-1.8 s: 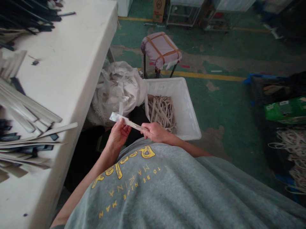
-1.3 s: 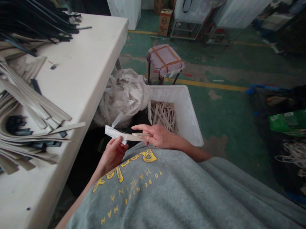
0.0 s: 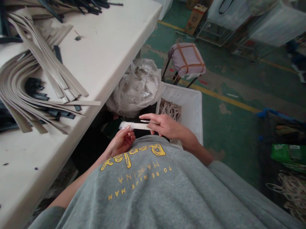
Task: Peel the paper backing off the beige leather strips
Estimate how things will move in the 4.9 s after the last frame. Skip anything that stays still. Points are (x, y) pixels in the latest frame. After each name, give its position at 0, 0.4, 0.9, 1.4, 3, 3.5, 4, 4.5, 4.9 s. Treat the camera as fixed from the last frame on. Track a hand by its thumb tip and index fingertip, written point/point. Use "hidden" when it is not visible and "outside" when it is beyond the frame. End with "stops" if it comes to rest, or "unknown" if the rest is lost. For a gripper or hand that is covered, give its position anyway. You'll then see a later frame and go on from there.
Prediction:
beige leather strip: (139, 126) (135, 125) (133, 123) (136, 123) (198, 141) (149, 109) (148, 101) (179, 113) (198, 116)
white paper backing: (124, 125) (121, 124) (116, 122) (125, 120) (174, 135) (167, 118) (155, 113) (171, 119) (188, 121)
beige leather strip: hidden hidden hidden hidden (211, 131) (159, 91) (145, 89) (228, 105) (225, 106)
left hand: (133, 125)/(129, 128) (129, 124)/(125, 127) (127, 122)/(123, 124) (133, 121)/(130, 123) (130, 109)/(132, 108) (152, 117)/(151, 121) (154, 102)/(153, 102) (155, 128)/(155, 127) (148, 125)/(147, 118)
right hand: (145, 126)/(137, 119) (140, 125)/(133, 118) (138, 123)/(131, 116) (138, 121)/(132, 115) (190, 104)/(181, 113) (155, 96)/(146, 100) (145, 96)/(141, 95) (214, 99)/(193, 101) (218, 100)/(203, 100)

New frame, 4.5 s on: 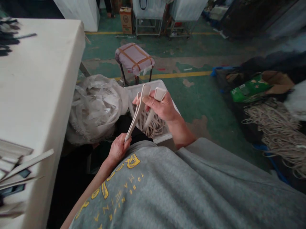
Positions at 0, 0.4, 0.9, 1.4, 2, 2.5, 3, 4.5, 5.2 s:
beige leather strip: (137, 116) (154, 110) hidden hidden hidden hidden hidden hidden hidden
white paper backing: (133, 125) (149, 119) hidden hidden hidden hidden hidden hidden hidden
beige leather strip: (159, 95) (168, 91) (133, 116) (92, 143) (93, 139) (96, 136) (103, 122) (110, 120) (103, 110)
white paper backing: hidden hidden hidden hidden hidden hidden hidden (107, 135) (118, 133)
beige leather strip: (29, 163) (29, 163) (29, 163) (29, 163) (32, 160) (32, 162) (49, 152) stops
left hand: (130, 138)/(129, 137) (124, 138)/(121, 132) (122, 137)/(118, 129) (89, 144)/(96, 140) (55, 149)/(59, 147) (53, 151)/(57, 148) (86, 140)/(89, 140) (114, 149)/(115, 153) (100, 143)/(107, 145)
right hand: (142, 98)/(135, 104) (158, 91)/(152, 94) (128, 124)/(131, 130) (96, 146)/(104, 149) (97, 144)/(105, 148) (99, 140)/(106, 144) (105, 128)/(109, 132) (103, 129)/(105, 137) (93, 123)/(97, 125)

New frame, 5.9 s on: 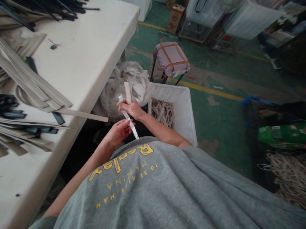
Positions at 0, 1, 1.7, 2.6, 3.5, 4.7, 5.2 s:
beige leather strip: (128, 94) (132, 95) (132, 94) (128, 106) (138, 105) (139, 111) (145, 104)
white paper backing: (129, 120) (125, 122) (124, 119) (123, 110) (121, 106) (124, 107) (130, 105)
left hand: (129, 120)/(132, 120) (124, 118)/(132, 118) (125, 120)/(130, 118) (132, 120)/(130, 122) (129, 112)/(126, 116) (129, 105)/(128, 110) (122, 105)/(125, 119)
right hand: (115, 102)/(119, 107) (118, 102)/(121, 106) (119, 103)/(121, 106) (121, 115)/(125, 118) (133, 109)/(133, 121) (132, 115)/(131, 122) (136, 111)/(136, 116)

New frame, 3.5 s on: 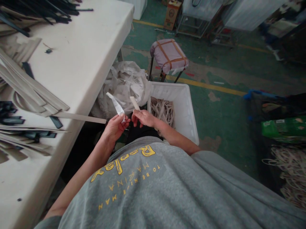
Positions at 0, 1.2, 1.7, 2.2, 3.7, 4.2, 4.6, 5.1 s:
beige leather strip: (135, 105) (137, 111) (142, 104) (141, 106) (131, 119) (140, 120) (139, 124) (118, 144)
white paper backing: (118, 107) (121, 108) (128, 106) (125, 106) (117, 107) (123, 113) (117, 120) (101, 144)
left hand: (126, 113)/(124, 116) (126, 106)/(126, 111) (118, 106)/(122, 120) (109, 124)/(108, 130) (127, 110)/(127, 113) (133, 116)/(133, 117) (128, 122)/(127, 125) (111, 145)/(106, 154)
right hand: (130, 110)/(132, 121) (129, 116)/(129, 122) (133, 111)/(134, 116) (132, 112)/(131, 117) (126, 126)/(129, 136) (143, 122)/(137, 115) (146, 125)/(136, 115) (123, 146)/(114, 136)

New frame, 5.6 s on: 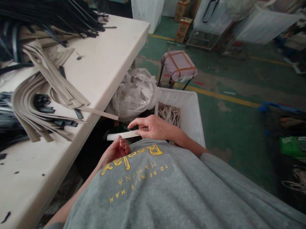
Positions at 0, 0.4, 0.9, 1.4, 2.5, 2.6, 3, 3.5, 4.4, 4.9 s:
beige leather strip: (129, 134) (136, 126) (134, 126) (132, 129) (144, 133) (140, 128) (141, 128) (151, 128) (136, 124) (139, 123)
white paper backing: (113, 137) (116, 131) (123, 127) (122, 127) (124, 127) (118, 130) (120, 131) (125, 130) (127, 126) (130, 123)
left hand: (122, 136)/(118, 142) (129, 129)/(127, 130) (129, 128)/(128, 129) (134, 129)/(132, 131) (135, 131)/(131, 137) (131, 129)/(128, 133) (134, 129)/(132, 131) (135, 130)/(133, 131) (133, 126)/(133, 124) (135, 124)/(135, 124)
right hand: (136, 132)/(127, 129) (141, 123)/(134, 117) (140, 125)/(135, 122) (139, 129)/(134, 128) unknown

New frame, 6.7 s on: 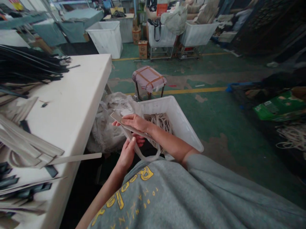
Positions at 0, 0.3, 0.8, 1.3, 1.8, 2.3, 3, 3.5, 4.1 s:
beige leather strip: (125, 125) (122, 126) (148, 121) (161, 121) hidden hidden hidden hidden hidden
white paper backing: (147, 158) (140, 151) (144, 136) (159, 135) hidden hidden hidden hidden hidden
beige leather strip: (76, 158) (76, 158) (76, 158) (77, 157) (79, 157) (100, 154) (119, 147) (132, 132) (138, 126)
left hand: (135, 136)/(138, 135) (131, 133)/(137, 135) (145, 142)/(147, 146) (103, 152)/(101, 150) (106, 152)/(112, 150) (142, 164)/(140, 152) (127, 140)/(135, 140) (114, 127)/(110, 124) (110, 137)/(109, 138)
right hand: (119, 122)/(117, 127) (118, 127)/(116, 131) (152, 109)/(146, 115) (161, 118)/(158, 118) (127, 132)/(126, 133) (107, 156)/(102, 153) (137, 159)/(132, 155) (141, 139)/(142, 144) (132, 136)/(132, 138)

